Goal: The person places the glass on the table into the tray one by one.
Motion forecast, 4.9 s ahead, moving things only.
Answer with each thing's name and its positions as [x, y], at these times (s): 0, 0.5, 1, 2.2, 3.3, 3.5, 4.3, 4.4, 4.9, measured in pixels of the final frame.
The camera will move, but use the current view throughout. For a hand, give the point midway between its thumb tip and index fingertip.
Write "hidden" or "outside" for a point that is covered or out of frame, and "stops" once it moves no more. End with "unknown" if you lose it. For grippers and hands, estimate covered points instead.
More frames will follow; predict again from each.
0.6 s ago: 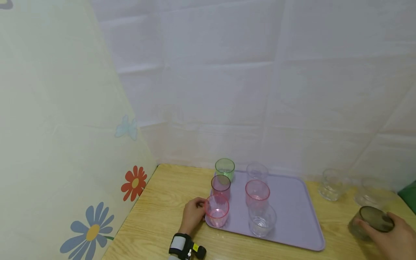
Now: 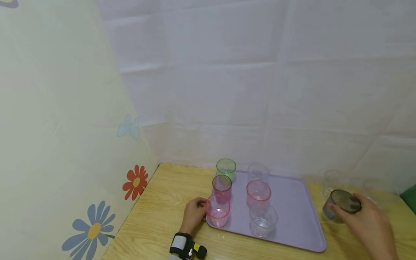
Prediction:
dark smoky gray glass: [341, 206] [323, 194] [308, 185] [295, 180] stops
right hand: [354, 201] [335, 188] [320, 180] [306, 176] [319, 177] [331, 179] [378, 189] [384, 190] [389, 192]

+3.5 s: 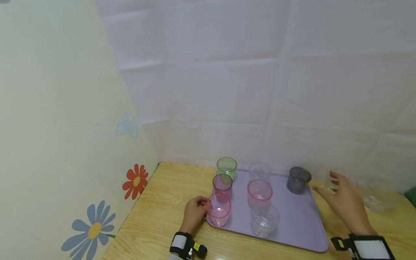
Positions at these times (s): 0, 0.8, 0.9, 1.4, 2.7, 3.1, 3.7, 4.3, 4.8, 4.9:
clear glass tumbler: [378, 194] [378, 194] [378, 194] [378, 194] [376, 195] [375, 195] [373, 198] [364, 200] [351, 199] [346, 200]
right hand: [333, 178] [382, 189] [389, 189] [394, 192] [396, 193] [398, 192] [392, 197] [380, 198] [367, 198] [362, 198]

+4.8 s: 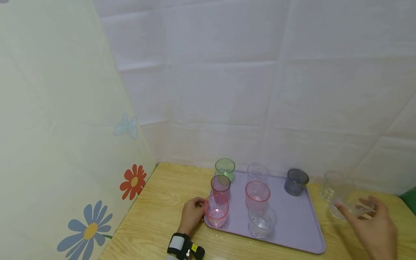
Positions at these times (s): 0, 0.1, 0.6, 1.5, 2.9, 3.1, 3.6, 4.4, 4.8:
clear glass tumbler: [350, 201] [345, 202] [323, 202] [304, 203] stops
right hand: [366, 201] [362, 200] [339, 197] [317, 201] [324, 199] [330, 194] [346, 182] [352, 180] [350, 180]

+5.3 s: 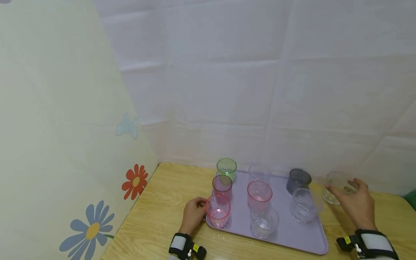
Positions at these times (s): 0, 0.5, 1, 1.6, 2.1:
clear glass tumbler: [339, 188] [341, 191] [342, 197] [344, 212] hidden
right hand: [355, 182] [358, 183] [357, 189] [359, 206] unknown

